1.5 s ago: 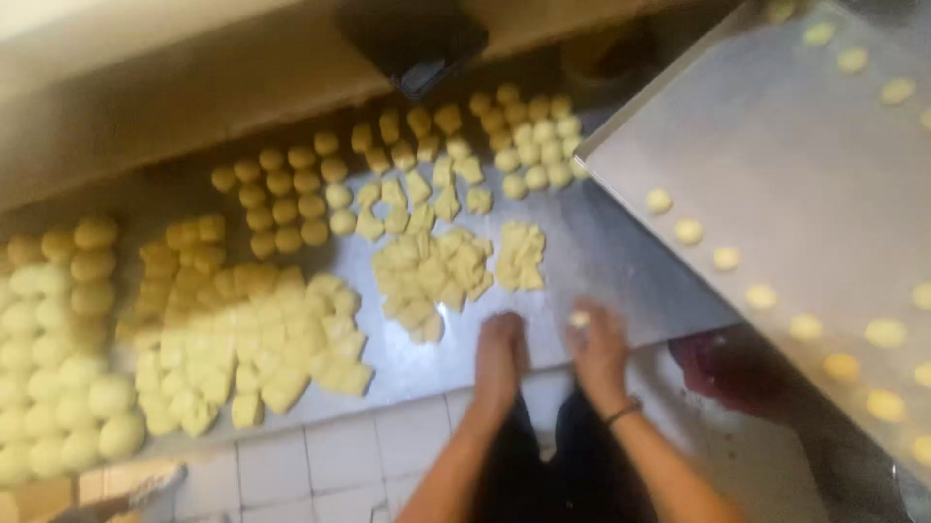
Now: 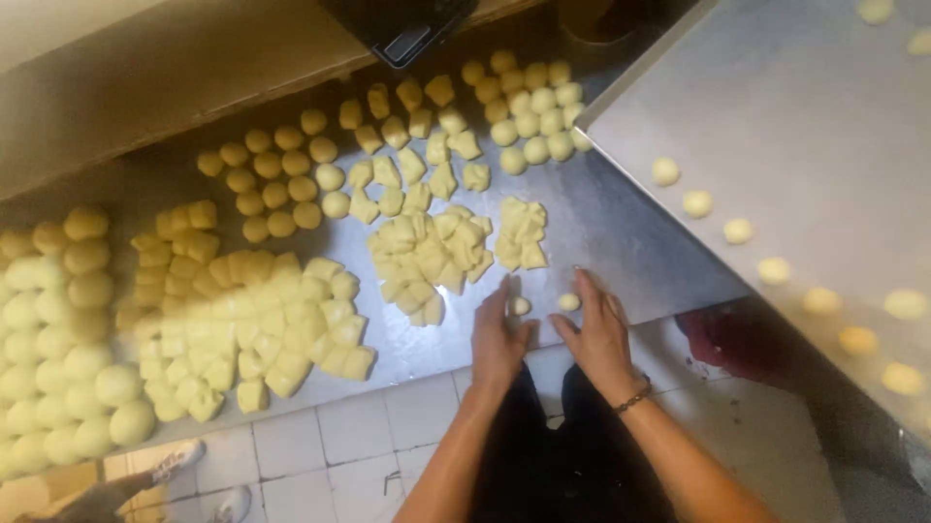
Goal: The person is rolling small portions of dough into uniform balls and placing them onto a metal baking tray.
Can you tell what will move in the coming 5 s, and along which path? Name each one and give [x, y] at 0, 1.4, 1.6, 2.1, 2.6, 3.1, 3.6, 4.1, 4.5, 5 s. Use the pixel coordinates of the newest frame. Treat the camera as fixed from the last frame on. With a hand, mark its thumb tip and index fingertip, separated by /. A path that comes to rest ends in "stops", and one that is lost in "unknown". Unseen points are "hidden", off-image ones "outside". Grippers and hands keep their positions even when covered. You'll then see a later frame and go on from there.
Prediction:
small dough ball: [569, 302] [619, 123] [619, 123] [617, 132] [604, 146] stops
small dough ball: [519, 305] [535, 262] [523, 265] [532, 280] [529, 300] [582, 220] [632, 114] stops
lump of dough: [521, 234] [521, 234] [521, 234] [521, 234] [521, 234] [521, 234] [521, 234] [521, 234] [513, 222] [532, 278]
left hand: [534, 324]/[511, 278] [552, 250]/[511, 212] [546, 253]/[502, 221] [557, 272]/[512, 241] [554, 287]/[512, 259] [618, 208]/[576, 168] [659, 116]/[612, 23] [518, 283]/[500, 271] [535, 239]/[520, 214] [502, 269]/[507, 247]
right hand: [551, 317]/[571, 272] [625, 154]/[593, 76] [658, 176]/[626, 99] [667, 185]/[639, 119] [699, 174]/[673, 98] [714, 197]/[699, 116] [693, 114]/[703, 26] [660, 114]/[664, 11] [565, 234]/[561, 196] [560, 233]/[543, 217]

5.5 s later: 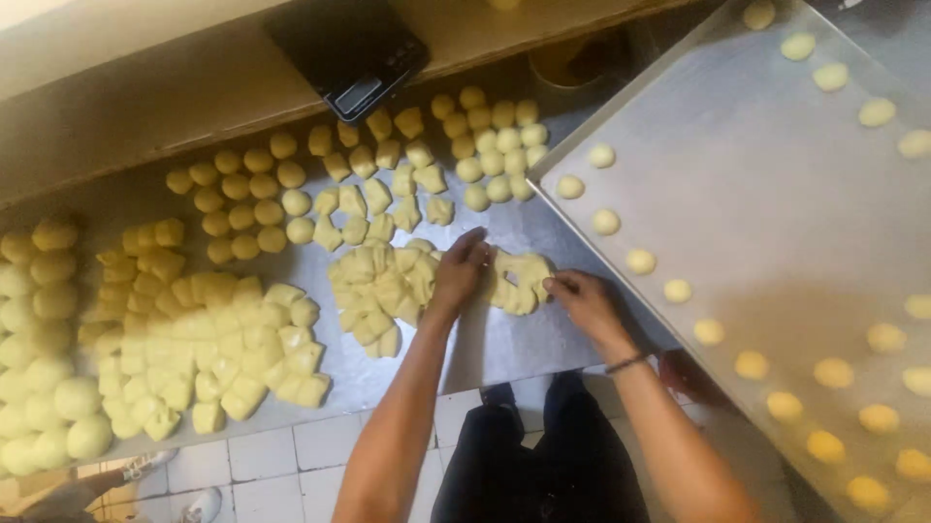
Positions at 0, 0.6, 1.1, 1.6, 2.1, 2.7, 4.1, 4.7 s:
lump of dough: [518, 280] [545, 290] [532, 310] [504, 323] [505, 315] [467, 333] [477, 359] [478, 352]
left hand: [489, 257]/[491, 238] [501, 305]/[497, 297] [474, 313]/[473, 302] [482, 331]/[476, 321] [505, 333]/[497, 320] [464, 332]/[471, 332] [486, 364]/[467, 316] [458, 348]/[460, 327]
right hand: [546, 293]/[543, 288] [590, 289]/[588, 284] [636, 298]/[633, 288] [563, 297]/[567, 265] [550, 315]/[543, 294] [491, 327]/[484, 300] [509, 318]/[508, 290] [518, 348]/[517, 328]

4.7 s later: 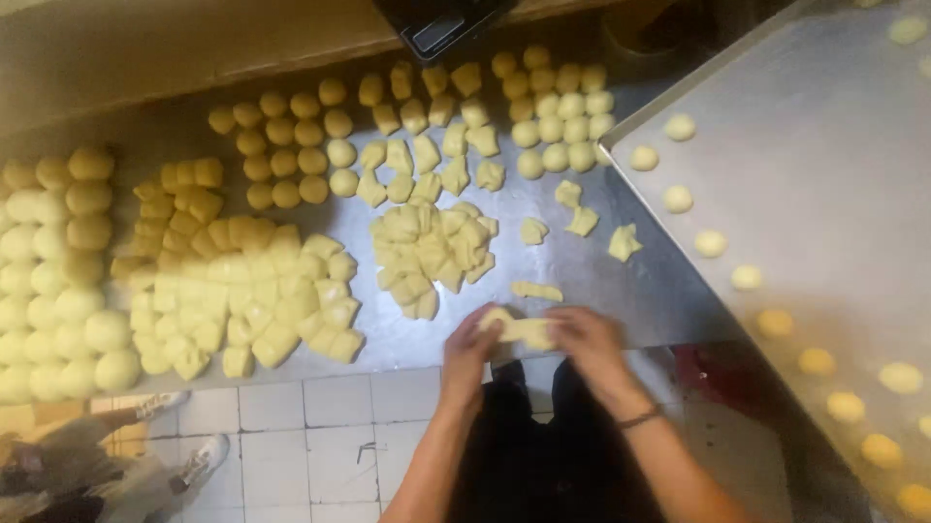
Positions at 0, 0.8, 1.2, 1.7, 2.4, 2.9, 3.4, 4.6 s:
lump of dough: [516, 330] [491, 319] hidden hidden hidden hidden hidden hidden
small dough ball: hidden [613, 328] hidden hidden [585, 323] [611, 320] [638, 316] [608, 310]
left hand: [493, 325]/[493, 304] [504, 331]/[508, 323] [506, 329]/[513, 316] [496, 326]/[501, 314] [500, 332]/[502, 315] [504, 310]/[505, 300] stops
right hand: [554, 329]/[552, 310] [586, 328]/[592, 314] [586, 348]/[587, 336] [588, 329]/[595, 322] [579, 333]/[586, 316] [601, 319]/[609, 307] [607, 324]/[621, 307] [591, 315]/[599, 299]

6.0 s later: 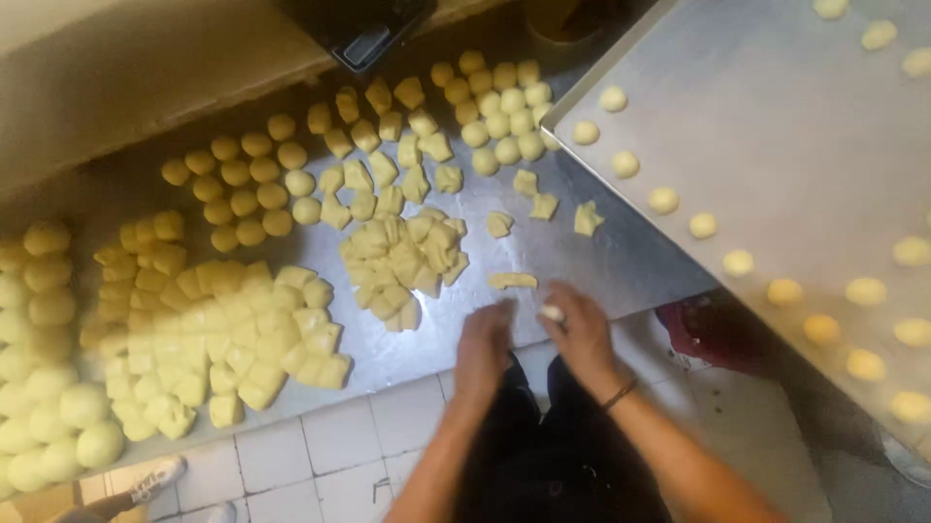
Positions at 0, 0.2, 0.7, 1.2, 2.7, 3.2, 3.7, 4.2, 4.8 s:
small dough ball: [551, 312] [566, 301] [559, 302] hidden [845, 256] stops
small dough piece: [586, 219] [586, 219] [586, 219] [586, 219] [586, 219] [570, 255] [623, 265] [629, 262] [546, 253]
small dough piece: [512, 280] [512, 280] [512, 280] [512, 280] [512, 280] [519, 300] [496, 294] [475, 288] [489, 307]
left hand: [496, 326]/[497, 307] [490, 324]/[487, 304] [491, 312]/[489, 318] [520, 326]/[507, 292] [501, 301]/[492, 279] [510, 312]/[513, 299] [482, 320]/[481, 307] [502, 318]/[505, 303] [519, 333]/[518, 305]
right hand: [546, 317]/[555, 289] [555, 305]/[572, 272] [543, 311]/[549, 287] [535, 328]/[545, 285] [656, 327]/[667, 298] [585, 249]/[583, 243] [611, 282]/[613, 274] [611, 289]/[607, 282] [582, 321]/[582, 307]

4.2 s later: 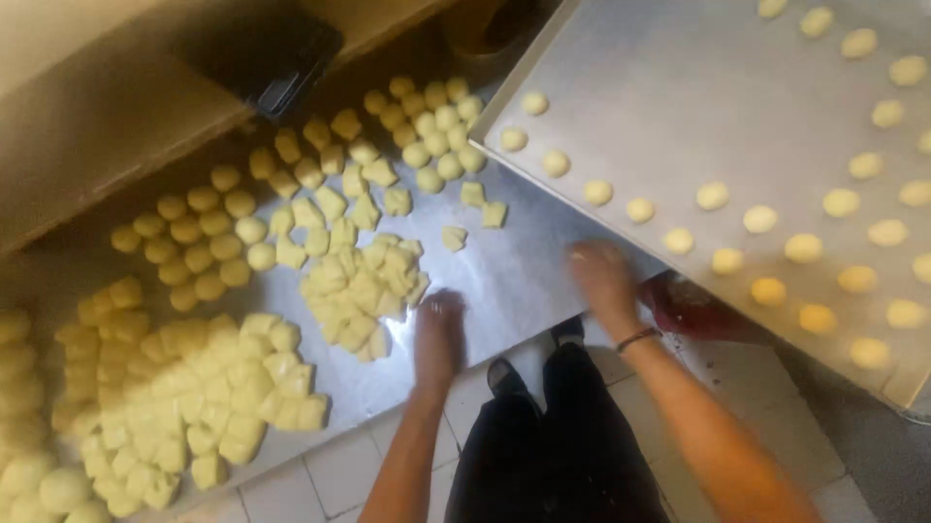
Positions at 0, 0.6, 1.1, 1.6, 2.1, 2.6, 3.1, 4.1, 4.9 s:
small dough piece: [579, 257] [497, 262] [428, 267] [488, 302] [546, 303] [569, 283] [590, 264] hidden hidden
small dough piece: [436, 307] [451, 324] [465, 341] [462, 334] [458, 327] stops
left hand: [468, 331]/[470, 316] [480, 345]/[474, 318] [485, 356]/[472, 327] [468, 318]/[443, 282] [543, 313]/[542, 297] [451, 368]/[445, 360] [450, 363]/[448, 346] [458, 368]/[456, 352] [448, 365]/[439, 350]
right hand: [566, 285]/[562, 279] [538, 323]/[535, 310] [428, 279]/[434, 265] [501, 291]/[496, 282] [557, 301]/[547, 293] [571, 292]/[583, 270] [569, 288]/[572, 277] [530, 331]/[523, 312] [540, 316]/[532, 305]

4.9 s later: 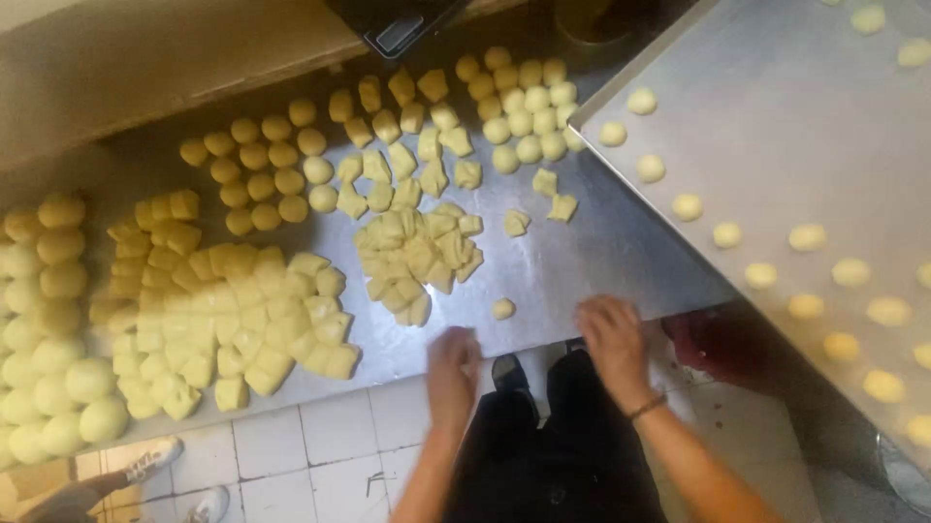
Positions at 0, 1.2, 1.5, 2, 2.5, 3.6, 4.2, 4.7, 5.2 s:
small dough piece: hidden [588, 308] [580, 306] [565, 312] [552, 316] [653, 306] outside [914, 226] [914, 226]
small dough ball: hidden hidden hidden hidden hidden [494, 311] [858, 197] [867, 193] [867, 193]
left hand: [478, 344]/[472, 327] [475, 345]/[469, 326] [476, 336]/[474, 323] [475, 345]/[476, 320] [485, 339]/[484, 322] [499, 318]/[470, 285] [800, 225]/[883, 152] [707, 207]/[731, 126] [540, 328]/[526, 295]
right hand: [580, 318]/[576, 305] [569, 316]/[583, 285] [566, 310]/[573, 285] [561, 318]/[573, 286] [549, 312]/[558, 284] [619, 318]/[640, 267] [842, 255]/[911, 183] [829, 263]/[901, 193] [572, 277]/[577, 252]

